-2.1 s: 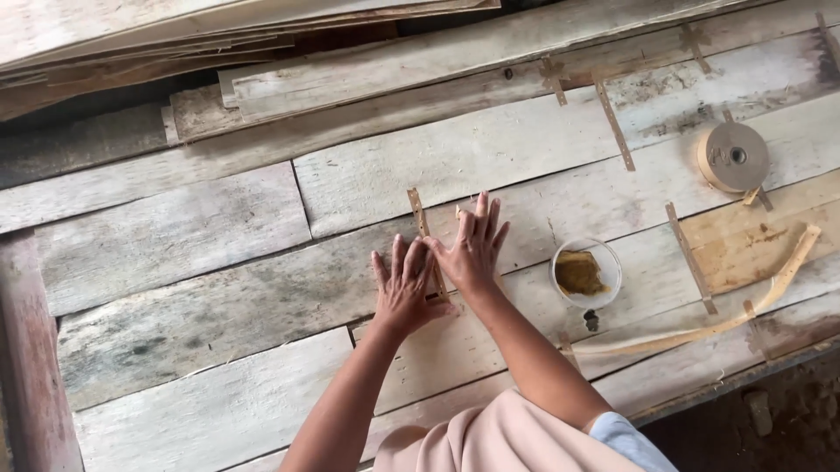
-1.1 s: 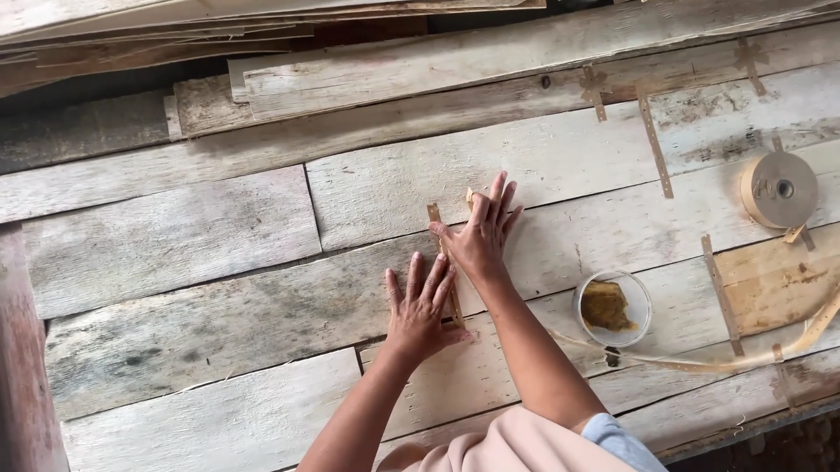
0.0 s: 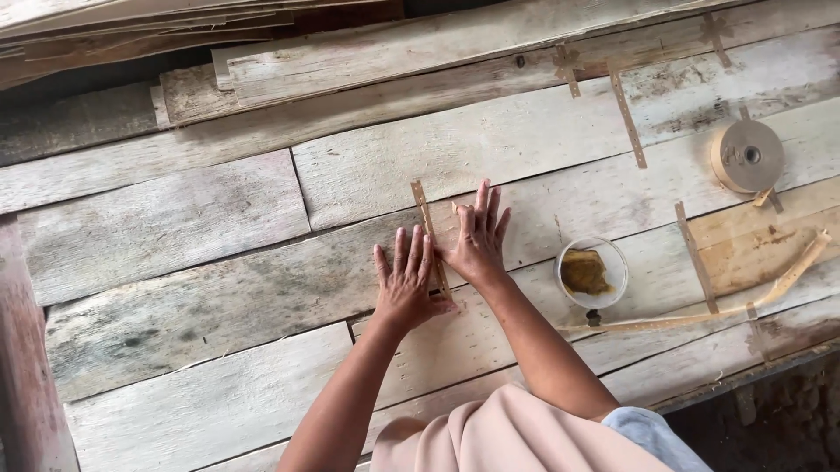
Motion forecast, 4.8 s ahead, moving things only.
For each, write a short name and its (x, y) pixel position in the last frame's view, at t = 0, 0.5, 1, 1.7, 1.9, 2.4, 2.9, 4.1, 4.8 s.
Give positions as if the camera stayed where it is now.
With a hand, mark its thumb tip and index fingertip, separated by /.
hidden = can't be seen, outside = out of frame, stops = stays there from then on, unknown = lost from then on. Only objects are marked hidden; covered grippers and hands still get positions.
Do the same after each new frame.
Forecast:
long strip of brown perforated paper tape: (676, 321) (680, 330) (711, 345) (705, 342) (722, 366) (617, 400) (603, 358) (577, 205) (532, 257)
clear plastic cup with a yellow-brown sponge: (592, 273) (592, 273) (592, 273) (543, 296) (492, 321) (493, 314) stops
left hand: (452, 311)/(428, 237) (447, 315)/(435, 239) (463, 280)/(452, 240) (514, 353)/(520, 333) (479, 358)/(473, 333) (537, 365)/(541, 365) (479, 338)/(485, 348) (584, 237)/(589, 198) (456, 153)/(455, 105)
right hand: (424, 248)/(458, 211) (438, 291)/(466, 250) (460, 337)/(480, 311) (516, 325)/(524, 310) (487, 351)/(500, 333) (616, 284)/(605, 257) (516, 351)/(486, 335) (569, 119)/(568, 95) (484, 142)/(485, 149)

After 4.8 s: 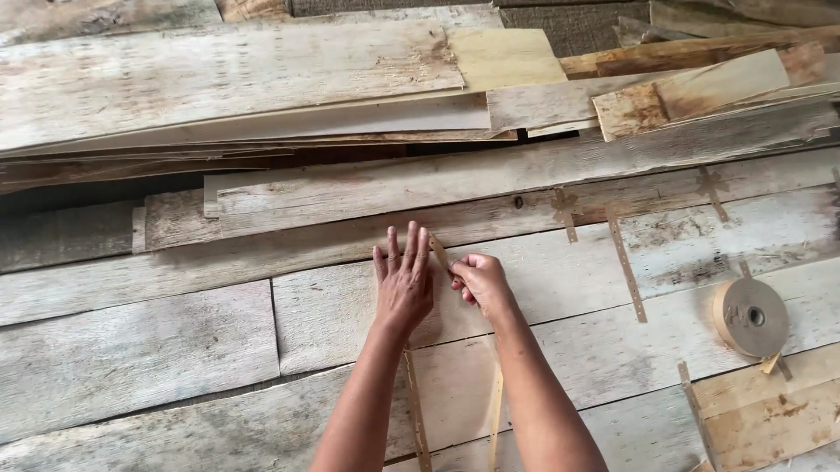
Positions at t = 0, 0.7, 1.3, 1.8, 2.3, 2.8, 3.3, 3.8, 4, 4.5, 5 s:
long strip of brown perforated paper tape: (497, 393) (494, 406) (495, 400) (512, 378) (505, 403) (521, 389) (528, 468) (475, 401) (447, 358) (437, 302) (434, 298)
left hand: (424, 276)/(424, 231) (427, 273)/(437, 243) (431, 285)/(445, 258) (434, 280)/(447, 256) (435, 265)/(438, 238) (431, 246)/(426, 221) (546, 415)/(557, 395) (454, 310)/(472, 309) (397, 237)/(413, 238) (371, 215)/(386, 213) (374, 209)/(388, 209)
right hand: (452, 268)/(453, 274) (448, 271)/(448, 279) (453, 271)/(451, 279) (475, 257)/(474, 264) (447, 258)/(471, 244) (481, 254)/(480, 237) (569, 351)/(577, 311) (544, 231)/(546, 217) (474, 199)/(475, 189) (409, 159)/(420, 123) (406, 159)/(412, 128)

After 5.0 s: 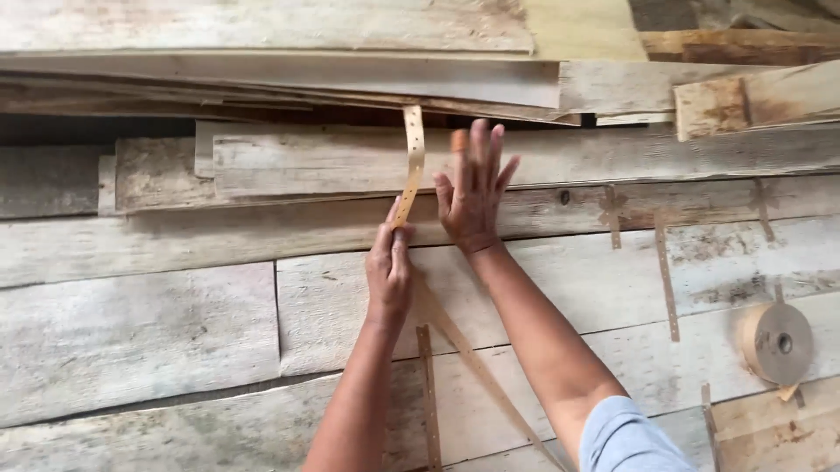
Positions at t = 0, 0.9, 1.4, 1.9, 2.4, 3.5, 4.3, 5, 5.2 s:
long strip of brown perforated paper tape: (462, 347) outside outside outside outside outside outside outside outside
left hand: (399, 229)/(415, 228) outside outside outside outside outside outside outside outside
right hand: (441, 168)/(455, 132) outside (562, 465)/(595, 428) outside (535, 431)/(518, 402) outside outside outside outside

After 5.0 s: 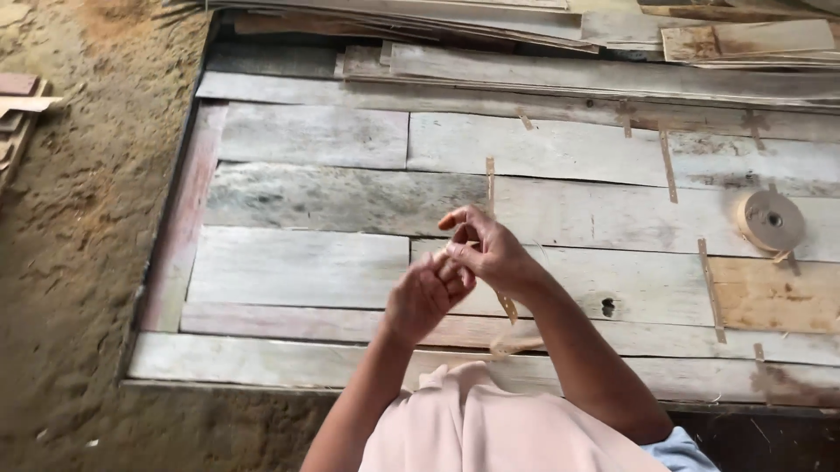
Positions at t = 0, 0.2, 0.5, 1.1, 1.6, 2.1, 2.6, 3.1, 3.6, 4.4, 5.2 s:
long strip of brown perforated paper tape: (507, 305) (464, 321) (396, 312) (395, 281) (394, 258) (392, 256) (393, 254) (393, 257) (393, 259) (391, 266) (393, 273)
left hand: (428, 263)/(457, 243) (393, 203)/(402, 197) (373, 177)/(389, 174) (395, 151)/(398, 152) (404, 129)/(399, 130) (406, 131)/(400, 125) (408, 141)/(410, 134) (409, 146)/(410, 135) (406, 152)/(411, 130) (400, 171)/(406, 152) (400, 189)/(405, 162)
right hand: (450, 248)/(443, 228) (420, 257)/(423, 238) (409, 233)/(419, 223) (405, 220)/(408, 221) (395, 214)/(395, 217) stops

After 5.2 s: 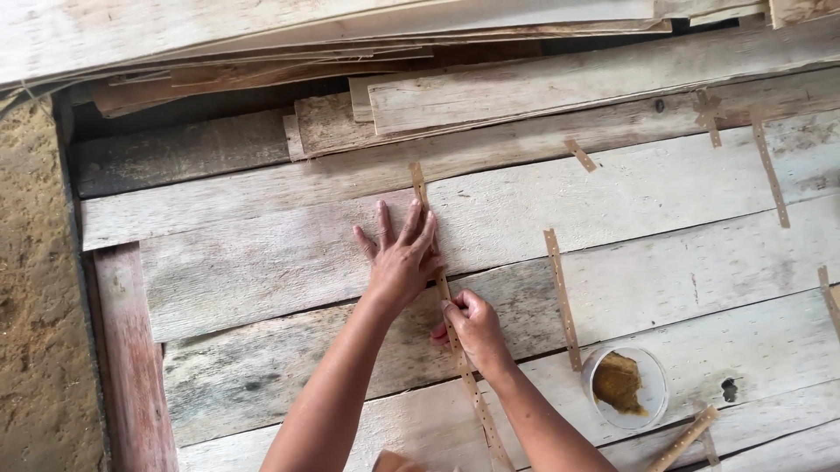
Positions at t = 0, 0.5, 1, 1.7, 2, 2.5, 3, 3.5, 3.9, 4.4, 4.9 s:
long strip of brown perforated paper tape: (480, 409) (487, 419) (490, 428) (495, 430) (676, 446) (460, 165) (458, 161) (452, 143) (462, 198) (473, 207) (552, 396)
left hand: (439, 261)/(434, 217) (442, 274)/(437, 236) (452, 294)/(438, 238) (450, 305)/(440, 238) (454, 301)/(440, 238) (455, 303)/(444, 235) (457, 303)/(444, 236) (458, 304)/(444, 235) (457, 305)/(428, 228) (454, 306)/(426, 221) (434, 281)/(438, 230)
right hand: (443, 305)/(444, 314) (445, 305)/(445, 317) (445, 306)/(446, 318) (447, 311)/(449, 319) (433, 305)/(435, 309) (417, 185)/(461, 164) (414, 190)/(461, 162) (406, 166)/(453, 140) (426, 232)/(462, 196) (440, 270)/(464, 235) (447, 351)/(460, 332)

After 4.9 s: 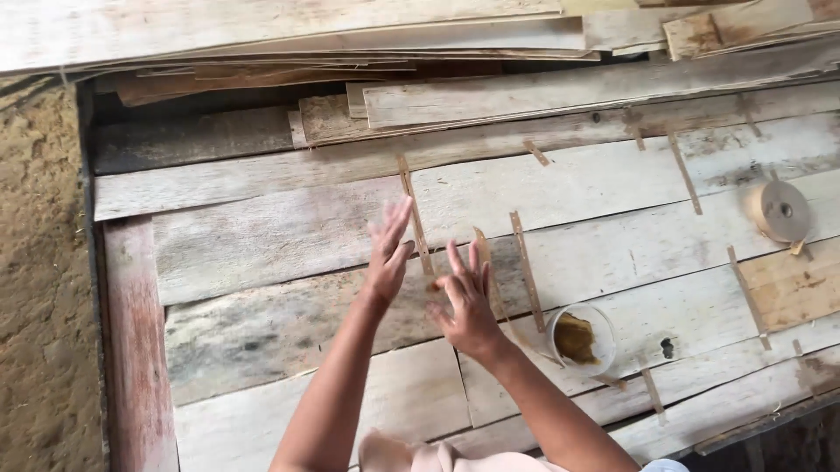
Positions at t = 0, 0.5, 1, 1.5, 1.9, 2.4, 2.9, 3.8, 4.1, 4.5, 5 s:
long strip of brown perforated paper tape: (514, 334) (578, 379) (542, 344) (546, 395) (593, 413) outside (513, 446) (533, 467) (495, 427) (482, 411) (478, 409)
left hand: (414, 245)/(416, 201) (563, 414)/(551, 420) (536, 360)/(538, 375) (554, 344)/(559, 361) outside (572, 459)/(569, 427) (501, 399)/(483, 362) (509, 362)/(511, 338) (462, 321)/(453, 298) (449, 302)/(444, 298) (447, 300)/(437, 296)
right hand: (426, 305)/(437, 287) (660, 303)/(665, 302) (712, 230)/(736, 223) (588, 349)/(551, 319) (576, 338)/(546, 309) (556, 409)/(526, 350) (519, 460)/(515, 428) (507, 418)/(503, 409) (481, 398)/(481, 387) (476, 397)/(476, 380) (470, 396)/(474, 388)

